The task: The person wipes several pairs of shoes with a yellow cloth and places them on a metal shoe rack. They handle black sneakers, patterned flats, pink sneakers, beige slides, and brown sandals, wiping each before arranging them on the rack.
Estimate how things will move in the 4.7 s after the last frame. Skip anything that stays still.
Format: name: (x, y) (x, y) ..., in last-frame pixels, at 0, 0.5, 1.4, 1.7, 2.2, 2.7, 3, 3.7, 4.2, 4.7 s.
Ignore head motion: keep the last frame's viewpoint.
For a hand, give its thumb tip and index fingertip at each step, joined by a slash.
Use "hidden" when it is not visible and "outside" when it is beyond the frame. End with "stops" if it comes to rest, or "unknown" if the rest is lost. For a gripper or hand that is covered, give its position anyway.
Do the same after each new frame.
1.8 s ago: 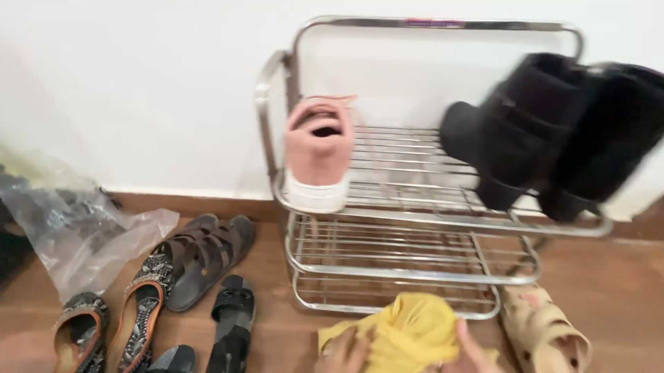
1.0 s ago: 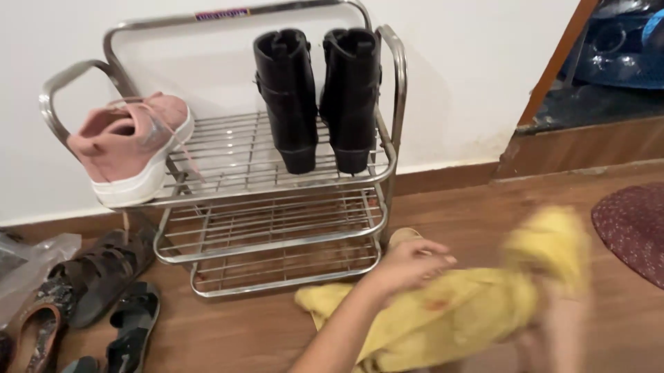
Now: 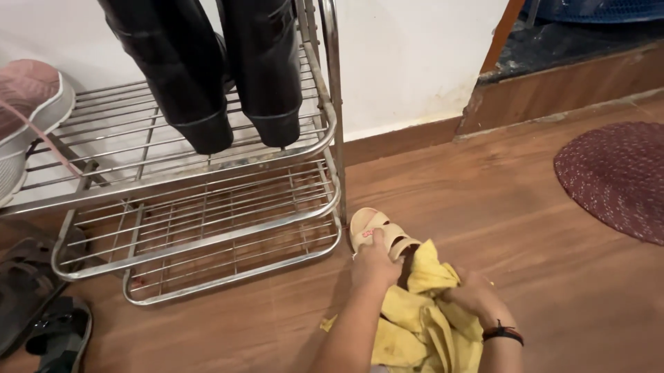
yellow cloth: (425, 316) (411, 302) (257, 322) (194, 340) (173, 363) outside stops
beige slide with pink charm: (386, 240) (351, 264) outside outside outside outside stops
black sandal with grey sole: (60, 336) (60, 336) (60, 336) (60, 336) (60, 336) (60, 336) (18, 362) (99, 284) (158, 195) (110, 202)
left hand: (403, 261)/(375, 230) (333, 260)/(339, 234) outside outside/(60, 367) outside outside outside outside/(22, 347) outside/(37, 369) outside
right hand: (440, 291)/(444, 266) (433, 254)/(435, 233) (259, 335)/(256, 291) (199, 342)/(212, 298) (160, 352)/(188, 306) outside outside outside/(50, 348) (105, 238)/(134, 208) (82, 250)/(97, 208)

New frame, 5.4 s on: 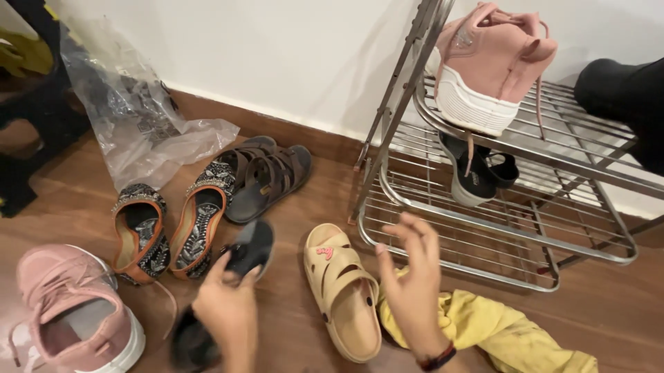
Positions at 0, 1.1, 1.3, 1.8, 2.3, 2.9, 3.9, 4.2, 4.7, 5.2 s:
black sandal with grey sole: (223, 295) (433, 205) (430, 177) (427, 168) (424, 156) (424, 149) stops
patterned flat with orange trim: (203, 220) (203, 220) (203, 220) (203, 220) (203, 220) (203, 220) (152, 248) (110, 258) (169, 224) (321, 234)
patterned flat with orange trim: (141, 234) (141, 234) (141, 234) (141, 234) (141, 234) (141, 234) (141, 234) (139, 211) (212, 223) (403, 253)
left hand: (257, 271)/(227, 252) (285, 241)/(286, 224) (295, 247)/(292, 231) (293, 250)/(288, 234) (286, 250)/(281, 235) (197, 273)/(179, 262) (138, 272)/(144, 259) (96, 286)/(113, 266) (143, 259)/(169, 241) (301, 261)/(328, 240)
right hand: (382, 247)/(390, 231) (456, 237)/(460, 207) (453, 187)/(457, 166) (412, 202)/(445, 167) (405, 184)/(443, 150) (225, 275)/(217, 239) (208, 243)/(199, 228) (171, 281)/(159, 260) (226, 271)/(226, 258) (441, 307)/(459, 307)

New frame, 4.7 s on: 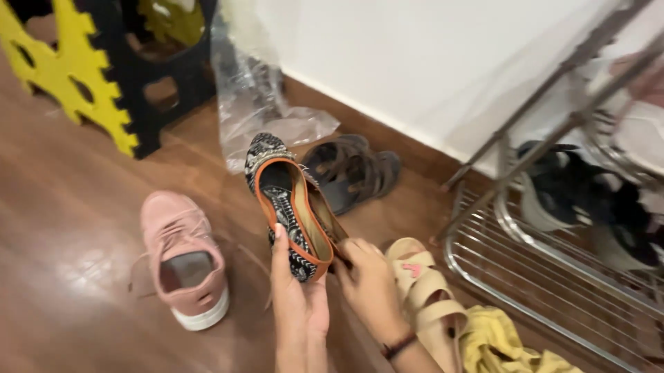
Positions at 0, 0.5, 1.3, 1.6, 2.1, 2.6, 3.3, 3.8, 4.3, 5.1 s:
patterned flat with orange trim: (288, 207) (438, 252) (632, 345) (660, 359) (662, 362) (602, 326) (594, 321) outside outside outside
patterned flat with orange trim: (324, 216) (519, 293) outside outside outside outside outside outside outside outside
left hand: (277, 235)/(294, 224) (423, 274)/(445, 260) (633, 363)/(643, 349) (659, 371)/outside (655, 366)/outside (589, 334)/(610, 333) (578, 328)/(600, 324) outside outside/(641, 258) outside
right hand: (337, 263)/(339, 251) (559, 362)/(584, 369) outside outside outside (631, 261)/outside (626, 271)/outside outside outside outside

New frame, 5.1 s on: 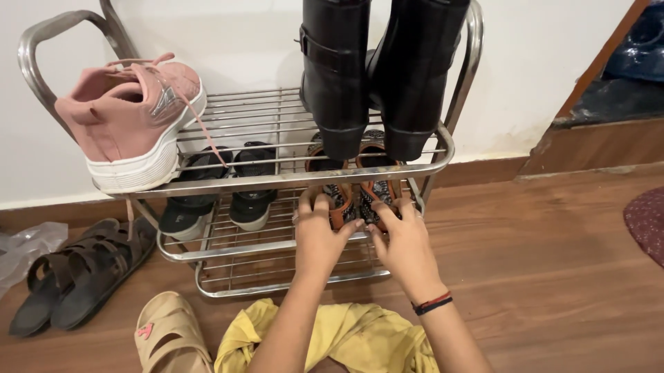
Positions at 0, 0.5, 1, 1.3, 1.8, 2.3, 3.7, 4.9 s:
patterned flat with orange trim: (332, 190) (330, 188) (330, 204) stops
patterned flat with orange trim: (379, 186) (378, 183) (378, 203) stops
pink sneaker with white sole: hidden hidden outside outside outside outside (249, 91) (233, 91)
pink sneaker with white sole: (133, 124) (133, 124) (133, 124) (133, 124) (133, 124) (133, 124) (141, 119) (148, 97)
left hand: (360, 223)/(330, 205) (360, 223)/(318, 188) (127, 296)/(105, 279) outside outside outside (207, 119)/(201, 83) (187, 122)/(97, 76)
right hand: (374, 228)/(374, 204) (368, 229)/(375, 201) (223, 268)/(236, 249) outside outside outside (226, 129)/(261, 75) (209, 129)/(249, 74)

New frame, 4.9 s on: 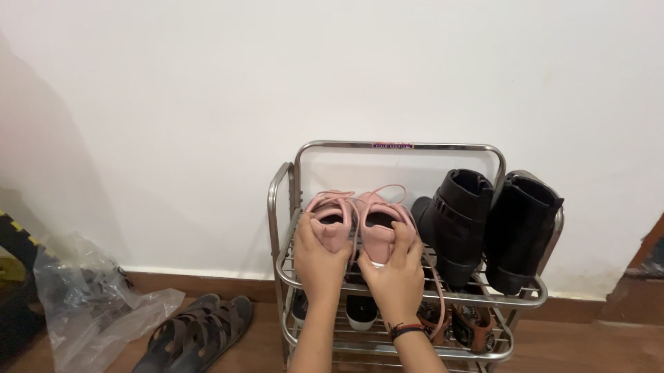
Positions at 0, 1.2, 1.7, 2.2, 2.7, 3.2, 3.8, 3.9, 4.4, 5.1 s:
left hand: (350, 245)/(310, 214) (352, 245)/(308, 210) (354, 243)/(306, 206) (295, 296)/(278, 273) outside outside outside outside outside outside
right hand: (362, 251)/(396, 223) (412, 182)/(409, 176) (393, 215)/(397, 212) outside outside (279, 367)/(289, 359) (263, 370)/(276, 359) outside/(278, 372) (267, 357)/(276, 348) (272, 357)/(278, 350)

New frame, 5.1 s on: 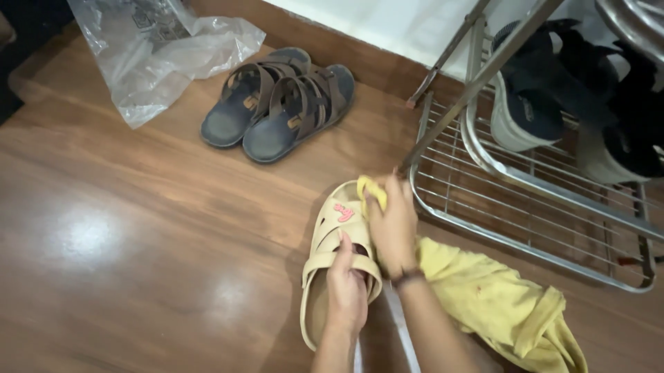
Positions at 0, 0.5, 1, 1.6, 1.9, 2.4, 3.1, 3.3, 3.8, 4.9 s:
yellow cloth: (472, 290) (472, 287) (478, 296) (474, 302) (471, 293) (480, 315) (455, 307) (447, 315) (450, 314) (454, 321)
beige slide with pink charm: (340, 261) (349, 257) (345, 261) (345, 262) (348, 257) (333, 256) (329, 224) (333, 225) (338, 223) (331, 222)
left hand: (341, 237)/(363, 226) (342, 236)/(364, 228) (342, 240)/(366, 230) (342, 242)/(369, 230) (335, 240)/(366, 228) (348, 234)/(356, 219) (339, 257)/(297, 212) (340, 255)/(298, 213) (339, 259)/(306, 213) (342, 258)/(299, 214)
right hand: (369, 195)/(379, 188) (368, 187)/(377, 184) (366, 231)/(373, 222) (387, 240)/(388, 236) (376, 204)/(379, 201) (400, 277)/(403, 264) (390, 286)/(395, 263) (369, 291)/(354, 262) (326, 237)/(325, 214) (344, 243)/(332, 220)

